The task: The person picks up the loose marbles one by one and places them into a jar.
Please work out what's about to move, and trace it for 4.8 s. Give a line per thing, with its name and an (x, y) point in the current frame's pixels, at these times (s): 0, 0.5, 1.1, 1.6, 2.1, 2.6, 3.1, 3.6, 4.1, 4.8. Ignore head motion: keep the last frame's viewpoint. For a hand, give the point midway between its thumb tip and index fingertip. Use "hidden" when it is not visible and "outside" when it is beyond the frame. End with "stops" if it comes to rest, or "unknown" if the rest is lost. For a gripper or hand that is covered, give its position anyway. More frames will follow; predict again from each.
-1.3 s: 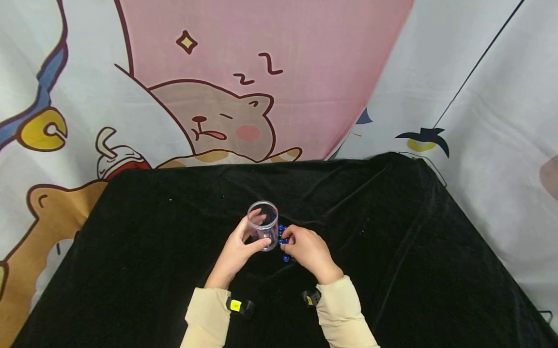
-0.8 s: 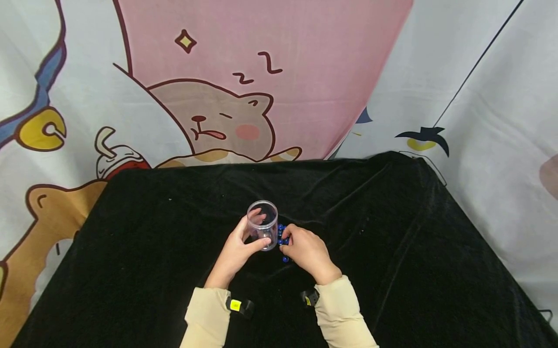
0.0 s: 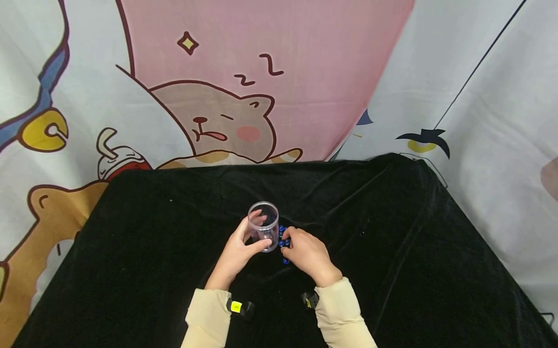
blue glass marble: (287, 243) (288, 242) (287, 238) (287, 223) (288, 217) (286, 215) (282, 214) (275, 218) hidden hidden
right hand: (289, 245) (291, 243) (291, 237) (291, 223) (291, 217) (289, 215) (285, 216) (277, 219) stops

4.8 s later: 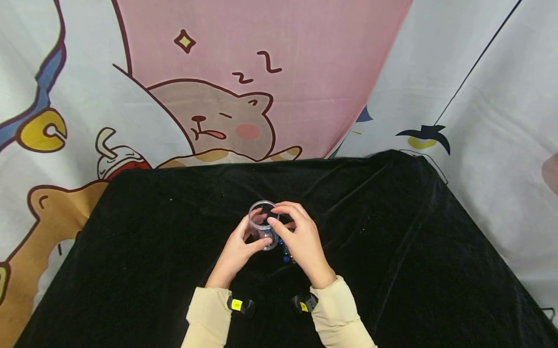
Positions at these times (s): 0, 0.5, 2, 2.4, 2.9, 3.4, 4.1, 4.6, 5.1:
dark glass marble: hidden hidden hidden (293, 235) (292, 237) (292, 231) (290, 213) (282, 209) (273, 214)
right hand: (277, 215) (287, 209) (294, 231) (297, 236) (296, 237) (296, 232) (294, 213) (284, 211) (277, 214)

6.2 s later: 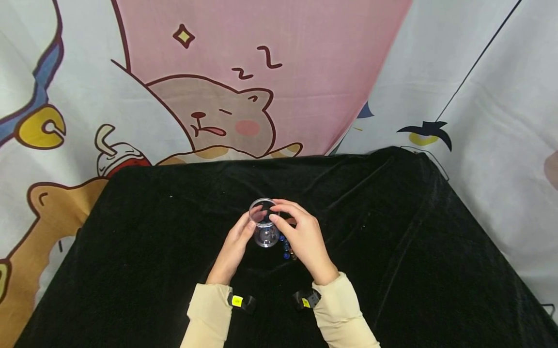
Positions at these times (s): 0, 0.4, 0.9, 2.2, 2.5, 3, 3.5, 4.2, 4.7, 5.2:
light blue glass marble: (286, 243) (286, 243) (286, 243) (286, 243) (286, 243) (287, 241) (287, 240) (288, 238) (287, 228) (289, 210)
right hand: (278, 212) (278, 212) (281, 208) (294, 217) (291, 226) (289, 238) (290, 241) (292, 240) (292, 228) (294, 211)

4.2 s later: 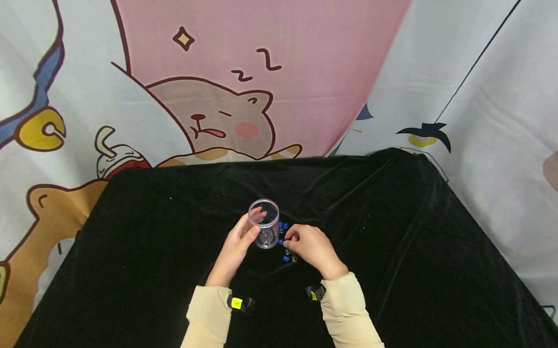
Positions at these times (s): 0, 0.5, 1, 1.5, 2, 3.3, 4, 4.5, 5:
light blue glass marble: (288, 240) (287, 229) (289, 211) (283, 207) (275, 213) hidden hidden hidden hidden
right hand: (291, 242) (292, 230) (294, 213) (288, 209) (279, 213) (278, 213) (290, 205) (292, 214) (288, 227)

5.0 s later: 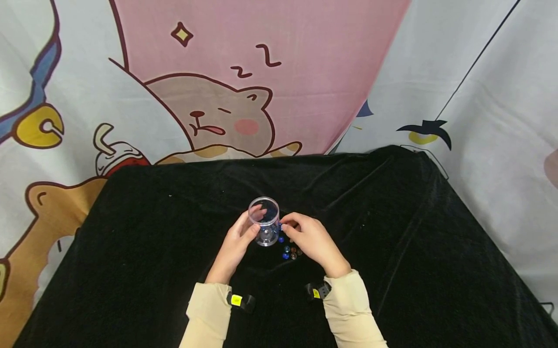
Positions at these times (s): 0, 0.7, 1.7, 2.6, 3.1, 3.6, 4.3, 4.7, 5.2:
blue glass marble: (282, 240) (281, 239) (284, 231) (285, 210) (282, 207) (276, 209) hidden hidden hidden
right hand: (288, 225) (286, 240) (289, 233) (290, 210) (285, 208) (279, 209) (279, 210) (279, 210) (285, 205)

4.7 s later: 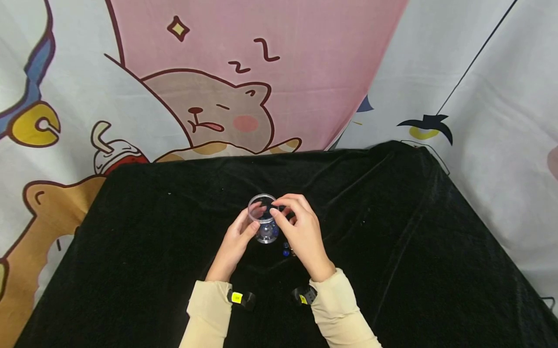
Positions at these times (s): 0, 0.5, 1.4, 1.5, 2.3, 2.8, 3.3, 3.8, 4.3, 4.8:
blue glass marble: (286, 220) (286, 220) (286, 220) (286, 220) (286, 220) (285, 224) (293, 225) (295, 228) (294, 223) (295, 211)
right hand: (279, 207) (284, 203) (295, 205) (293, 207) (288, 217) (286, 224) (294, 225) (296, 229) (298, 222) (298, 212)

